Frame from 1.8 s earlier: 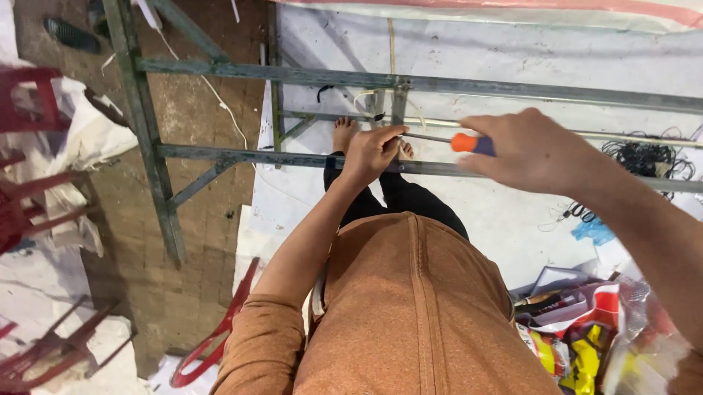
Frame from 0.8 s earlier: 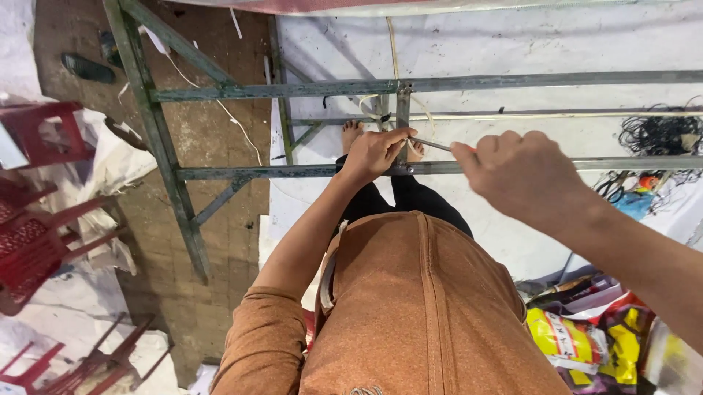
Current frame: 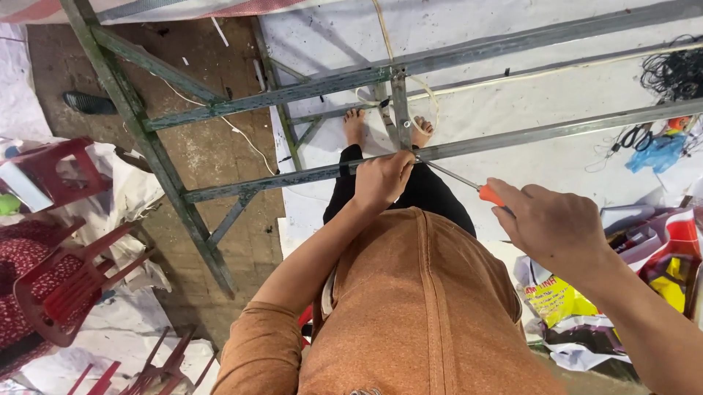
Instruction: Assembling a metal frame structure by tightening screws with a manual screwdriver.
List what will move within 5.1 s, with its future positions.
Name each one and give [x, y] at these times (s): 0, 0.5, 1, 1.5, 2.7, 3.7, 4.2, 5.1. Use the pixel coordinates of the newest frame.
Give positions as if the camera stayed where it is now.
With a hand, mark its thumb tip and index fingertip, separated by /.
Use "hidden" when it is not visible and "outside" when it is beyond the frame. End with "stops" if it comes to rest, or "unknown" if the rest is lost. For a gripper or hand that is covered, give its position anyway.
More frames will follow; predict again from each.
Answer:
orange and blue handled screwdriver: [484, 192] [464, 183] [473, 185] [467, 186] [467, 184] [472, 179] [482, 189] [480, 189]
left hand: [406, 161]/[405, 165] [413, 158]/[416, 156] [411, 156]/[407, 155] [406, 158]/[411, 150] [405, 158]/[409, 153] [399, 157]/[405, 145] [402, 156]/[409, 149] [410, 155]/[415, 151]
right hand: [496, 215]/[494, 183] [469, 177]/[487, 196] [485, 194]/[492, 200] [487, 211]/[488, 204] [491, 213]/[493, 207] [498, 207]/[499, 200] [506, 201]/[509, 207] [498, 211]/[496, 196]

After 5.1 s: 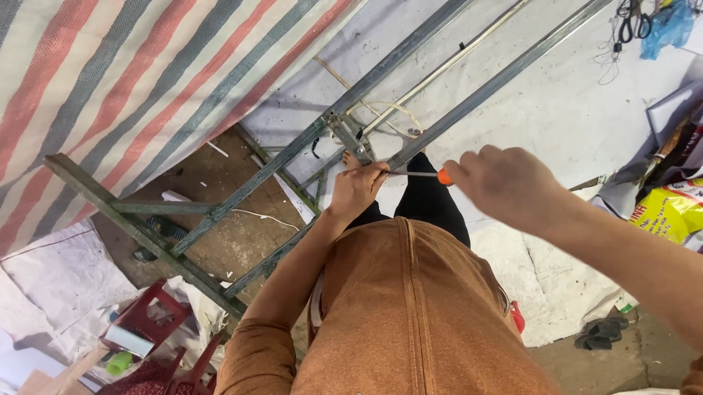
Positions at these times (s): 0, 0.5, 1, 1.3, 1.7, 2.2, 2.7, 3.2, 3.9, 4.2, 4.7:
orange and blue handled screwdriver: [444, 176] [445, 176] [441, 181] [453, 170] [450, 176] [456, 173] [461, 170] [466, 172] [468, 168] [521, 131] [526, 132]
left hand: [385, 173]/[388, 167] [385, 175]/[391, 168] [388, 176]/[388, 173] [388, 177]/[392, 164] [391, 175]/[392, 168] [392, 175]/[393, 170] [393, 176]/[397, 172] [394, 175]/[395, 172] [393, 178]/[394, 170] [387, 180]/[383, 174] [385, 181]/[375, 178]
right hand: [470, 186]/[462, 174] [487, 181]/[469, 173] [478, 190]/[459, 181] [459, 185]/[451, 156] [497, 181]/[461, 166] [484, 171]/[465, 165] [489, 175]/[482, 171] [491, 179]/[477, 165] [504, 158]/[477, 157] [537, 131]/[530, 127] [542, 138]/[535, 120]

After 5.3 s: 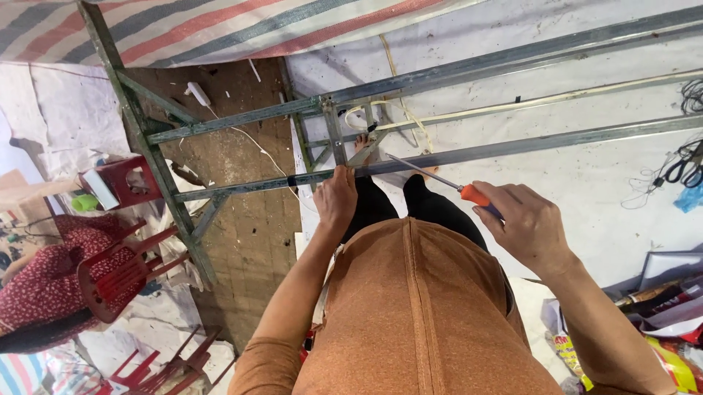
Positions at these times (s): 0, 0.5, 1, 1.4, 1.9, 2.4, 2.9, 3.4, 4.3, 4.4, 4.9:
orange and blue handled screwdriver: [467, 192] [462, 199] [462, 201] [460, 200] [461, 204] [460, 205] [452, 206] [399, 204] [382, 196] [380, 196] [375, 192]
small dark screw: hidden hidden hidden hidden hidden hidden hidden [299, 156] [336, 136] [335, 139] [346, 141]
left hand: [352, 170]/[344, 177] [343, 177]/[347, 171] [341, 174]/[345, 175] [360, 172]/[349, 178] [363, 167]/[348, 172] [343, 167]/[341, 173] [300, 158]/[314, 143] [297, 144]/[305, 134] [330, 142]/[341, 137] [330, 144]/[339, 140] [341, 142]/[347, 138]
right hand: [475, 205]/[475, 185] [470, 211]/[469, 192] [471, 215]/[471, 195] [470, 215]/[469, 195] [470, 216]/[470, 197] [468, 219]/[469, 199] [456, 220]/[460, 201] [403, 220]/[408, 201] [384, 216]/[390, 195] [384, 215]/[389, 194] [379, 212]/[383, 194]

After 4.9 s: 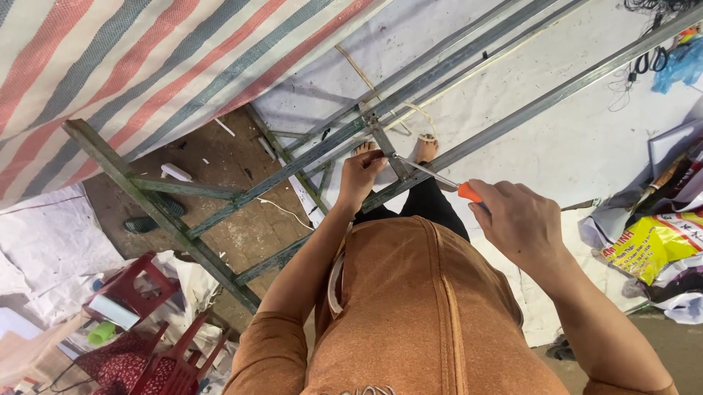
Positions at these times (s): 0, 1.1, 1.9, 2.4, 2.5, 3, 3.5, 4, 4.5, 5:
orange and blue handled screwdriver: [464, 190] [458, 187] [458, 170] [433, 169] [428, 167] [437, 162] [454, 171] [437, 166] [440, 163] [450, 168]
left hand: [385, 158]/[386, 152] [398, 155]/[393, 155] [399, 157]/[393, 157] [399, 158]/[391, 157] [397, 159]/[389, 158] [399, 159]/[392, 156] [404, 163]/[392, 171] [400, 162]/[397, 158] [392, 159]/[396, 150] [389, 153]/[399, 149]
right hand: [477, 207]/[473, 187] [473, 208]/[469, 189] [473, 174]/[482, 186] [458, 191]/[463, 193] [451, 189]/[456, 191] [460, 172]/[466, 178] [475, 196]/[455, 164] [468, 197]/[447, 172] [459, 185]/[462, 163] [448, 192]/[451, 166]

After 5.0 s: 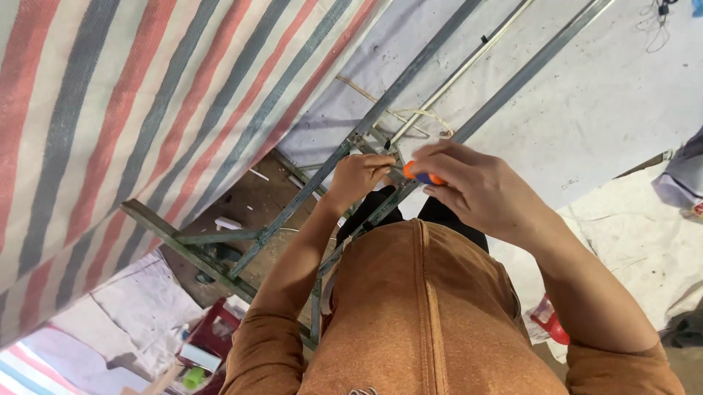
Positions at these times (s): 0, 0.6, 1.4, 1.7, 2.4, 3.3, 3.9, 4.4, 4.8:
left hand: [387, 165]/[395, 159] [386, 162]/[374, 170] [377, 174]/[374, 167] [379, 172]/[370, 171] [380, 166]/[368, 176] [379, 168]/[377, 169] [385, 167]/[370, 175] stops
right hand: [418, 192]/[414, 168] [389, 205]/[392, 193] [370, 213]/[376, 194] [368, 183]/[370, 182] [372, 185]/[386, 169] [382, 176]/[376, 172] [376, 180]/[389, 170] [387, 184]/[373, 178] [384, 192]/[381, 174]

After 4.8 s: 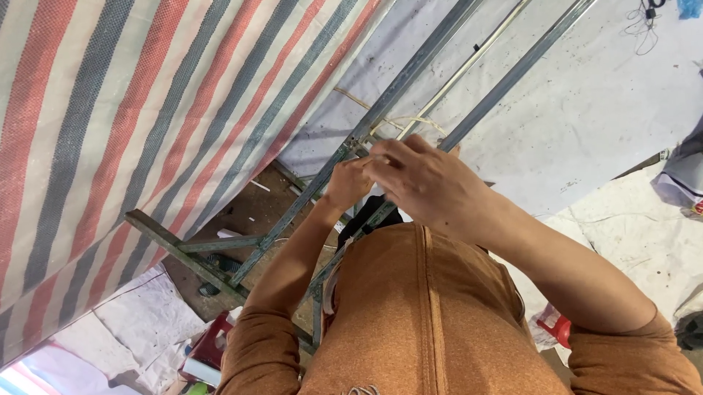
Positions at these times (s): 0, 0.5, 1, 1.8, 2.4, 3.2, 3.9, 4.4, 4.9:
orange and blue handled screwdriver: hidden hidden [389, 166] [464, 182] [493, 164] [475, 145] [439, 161] [434, 168] [441, 192]
small dark screw: hidden hidden hidden hidden hidden [391, 172] [395, 163] stops
left hand: [377, 169]/[366, 179] [379, 169]/[380, 165] [384, 166]/[375, 172] [379, 176]/[385, 164] [380, 176]/[377, 173] [388, 179]/[381, 176] [400, 175]/[394, 166] [402, 174]/[397, 164] [409, 176]/[397, 161]
right hand: [381, 189]/[377, 172] [382, 178]/[394, 172] [401, 182]/[387, 179] [478, 185]/[478, 179] [519, 156]/[513, 152] [494, 140]/[491, 131] [456, 159]/[458, 153] [456, 165]/[450, 162] [469, 211]/[472, 216]

